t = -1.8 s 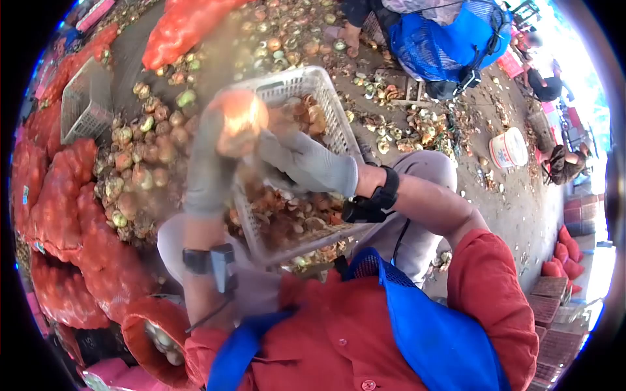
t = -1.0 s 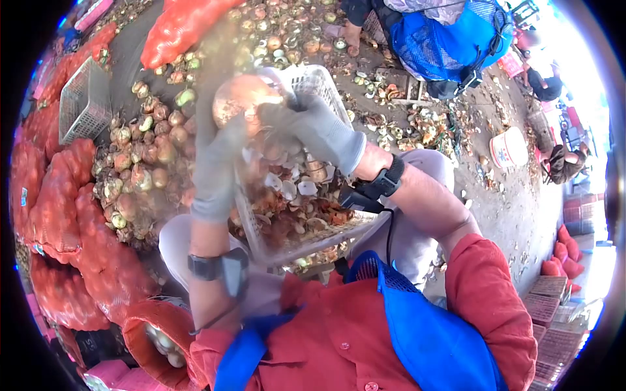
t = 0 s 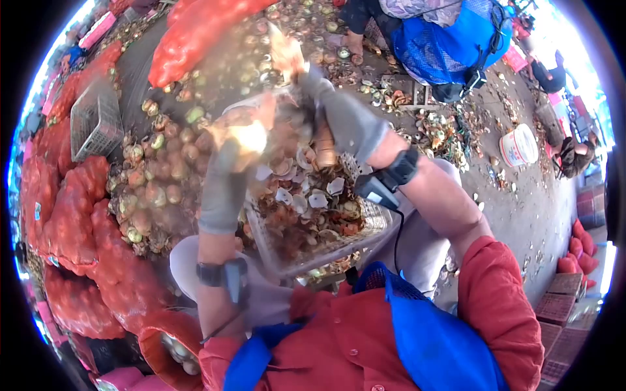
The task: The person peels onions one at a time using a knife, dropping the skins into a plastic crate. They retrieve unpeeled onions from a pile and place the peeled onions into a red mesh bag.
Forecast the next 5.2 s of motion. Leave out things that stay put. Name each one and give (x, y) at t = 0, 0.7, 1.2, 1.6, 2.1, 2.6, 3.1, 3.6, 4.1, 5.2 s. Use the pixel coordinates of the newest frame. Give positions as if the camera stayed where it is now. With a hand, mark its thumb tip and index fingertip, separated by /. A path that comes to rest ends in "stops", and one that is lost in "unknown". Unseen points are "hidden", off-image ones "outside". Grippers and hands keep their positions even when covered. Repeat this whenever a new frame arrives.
large onion: (241, 135) (258, 147) (253, 158) (254, 164) (234, 155) (216, 144) (210, 144) (190, 149) (213, 157) (215, 158)
curved peeling knife: (315, 103) (283, 160) (280, 168) (286, 167) (300, 144) (278, 182) (237, 158) (242, 100) (260, 103) (238, 133)
left hand: (251, 151)/(237, 124) (274, 156)/(265, 129) (282, 168)/(253, 133) (267, 177)/(243, 140) (246, 170)/(222, 135) (211, 145)/(217, 121) (224, 162)/(215, 137) (216, 149)/(190, 125) (224, 168)/(204, 124) (227, 163)/(210, 128)
right hand: (297, 98)/(290, 119) (300, 160)/(299, 145) (292, 168)/(293, 152) (290, 170)/(294, 153) (307, 166)/(304, 166) (280, 191)/(284, 197) (247, 167)/(231, 111) (259, 123)/(233, 143) (264, 126)/(258, 80) (252, 139)/(232, 105)

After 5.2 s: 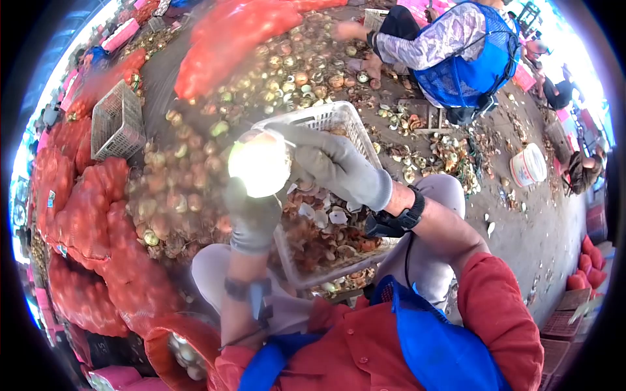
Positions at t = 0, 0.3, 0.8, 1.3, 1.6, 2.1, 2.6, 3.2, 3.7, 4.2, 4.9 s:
large onion: (260, 163) (253, 168) (282, 168) (278, 170) (264, 170) (268, 178) (276, 185) (280, 192) (295, 189) (264, 157) (265, 155)
curved peeling knife: (286, 142) (301, 124) (315, 145) (323, 151) (335, 142) (359, 100) (298, 171) (308, 177) (342, 131) (341, 92) (298, 127)
left hand: (273, 167)/(255, 136) (252, 186)/(256, 138) (284, 193)/(281, 137) (281, 195)/(274, 136) (262, 176)/(264, 140) (285, 200)/(268, 145) (301, 167)/(281, 131) (325, 158)/(303, 128) (315, 173)/(306, 137) (291, 158)/(272, 135) (282, 163)/(260, 123)
right hand: (298, 148)/(280, 117) (312, 141)/(300, 104) (311, 160)/(316, 152) (312, 160)/(318, 150) (313, 154)/(314, 141) (330, 131)/(330, 120) (319, 189)/(318, 167) (327, 189)/(324, 167) (338, 139)/(338, 126) (332, 107)/(323, 99) (312, 155)/(289, 118)

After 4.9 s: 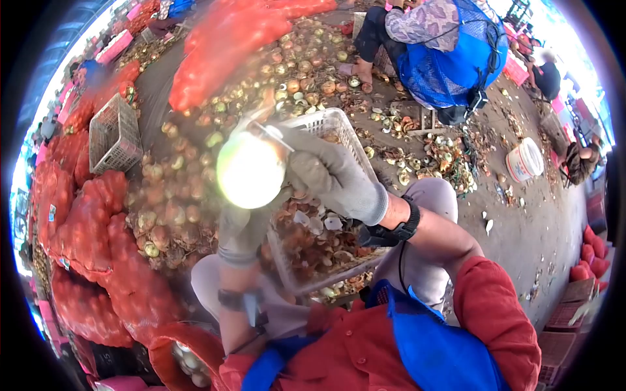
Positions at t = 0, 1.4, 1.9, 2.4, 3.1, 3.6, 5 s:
large onion: (250, 170) (243, 181) (247, 172) (238, 177) (228, 191) (172, 355) hidden
curved peeling knife: (281, 143) (265, 157) (265, 152) (311, 105) (330, 127) (323, 148) (264, 184)
left hand: (267, 178)/(245, 139) (235, 186)/(243, 150) (269, 174)/(251, 152) (266, 184)/(225, 149) (259, 201)/(189, 171) (172, 347)/(171, 326) (203, 196)/(199, 171)
right hand: (295, 169)/(272, 134) (276, 172)/(257, 145) (287, 163)/(272, 171) (317, 128)/(314, 106) (329, 144)/(327, 106) (314, 161)/(309, 142) (276, 202)/(258, 194)

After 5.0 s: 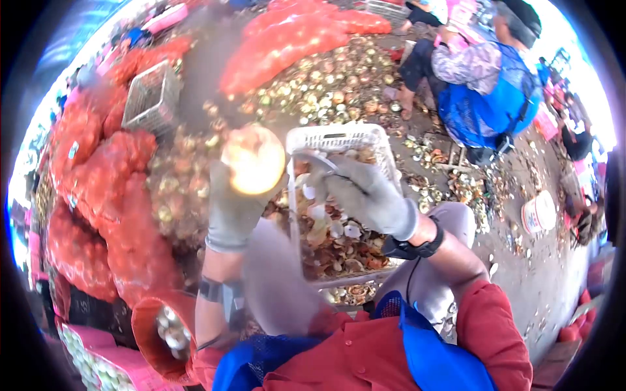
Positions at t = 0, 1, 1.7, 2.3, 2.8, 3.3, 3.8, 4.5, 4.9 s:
golden onion: (253, 159) (312, 143) (319, 138) (323, 151) (321, 161) (334, 170) (327, 170) (333, 187) (316, 157)
curved peeling knife: (323, 162) (334, 171) (358, 143) (380, 123) (374, 159) (346, 185) (343, 187) (360, 168) (352, 176)
left hand: (264, 158)/(263, 138) (323, 140)/(309, 121) (327, 150)/(310, 125) (322, 161)/(317, 136) (317, 170)/(326, 157) (348, 181)/(337, 151) (338, 184)/(332, 153) (340, 200)/(338, 166) (321, 164)/(314, 133)
right hand: (330, 180)/(313, 170) (343, 162)/(340, 184) (356, 149)/(340, 141) (369, 138)/(353, 136) (365, 175)/(360, 166) (358, 182)/(361, 171) (349, 182)/(352, 166) (363, 192)/(371, 182) (358, 186)/(351, 191)

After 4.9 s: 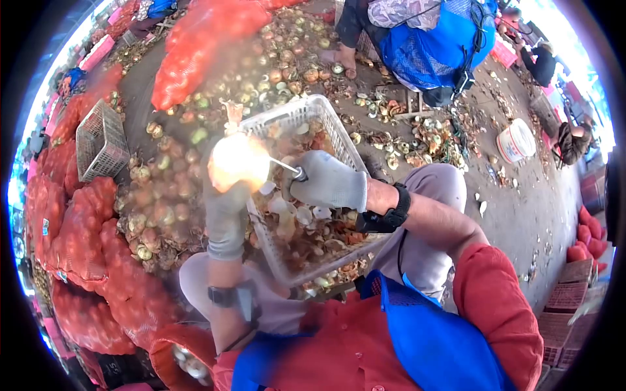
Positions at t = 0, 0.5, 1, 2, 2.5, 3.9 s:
golden onion: (239, 163) (220, 162) (225, 166) (246, 173) (249, 186) (236, 173)
curved peeling knife: (289, 168) (271, 163) (249, 128) (258, 164) (291, 164) (239, 155)
left hand: (245, 171)/(232, 136) (228, 175)/(210, 142) (232, 171)/(217, 138) (238, 167)/(229, 146) (234, 174)/(241, 163) (241, 195)/(222, 147)
right hand: (298, 177)/(292, 185) (273, 178)/(261, 132) (273, 143)/(241, 134) (269, 183)/(249, 128) (291, 167)/(280, 158) (272, 182)/(241, 133)

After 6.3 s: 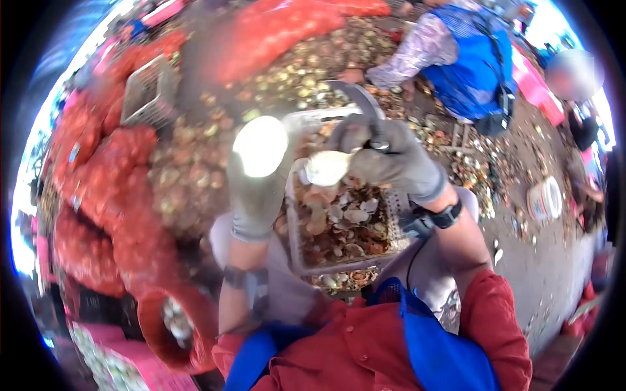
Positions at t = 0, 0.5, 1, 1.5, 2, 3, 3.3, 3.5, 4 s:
golden onion: (260, 147) (159, 306) (165, 304) (165, 304) hidden hidden hidden hidden hidden
orange-brown onion: hidden (243, 207) (243, 207) (247, 202) (284, 128) (305, 149) (300, 136) (295, 126) (320, 144)
curved peeling knife: (372, 115) (351, 134) (334, 137) (330, 135) (321, 121) (333, 159) (326, 156) (323, 165) (355, 133)
left hand: (283, 145)/(276, 127) (146, 295)/(152, 267) (219, 224)/(217, 221) (252, 204)/(241, 193) (244, 138)/(272, 131) (305, 153)/(303, 128) (303, 145)/(294, 123) (301, 128)/(281, 100) (327, 151)/(318, 127)
right hand: (348, 155)/(343, 149) (342, 153)/(335, 149) (332, 153)/(324, 148) (324, 149)/(315, 135) (295, 148)/(302, 96) (333, 164)/(332, 164) (323, 161)/(312, 181) (330, 154)/(327, 166) (342, 146)/(335, 120)

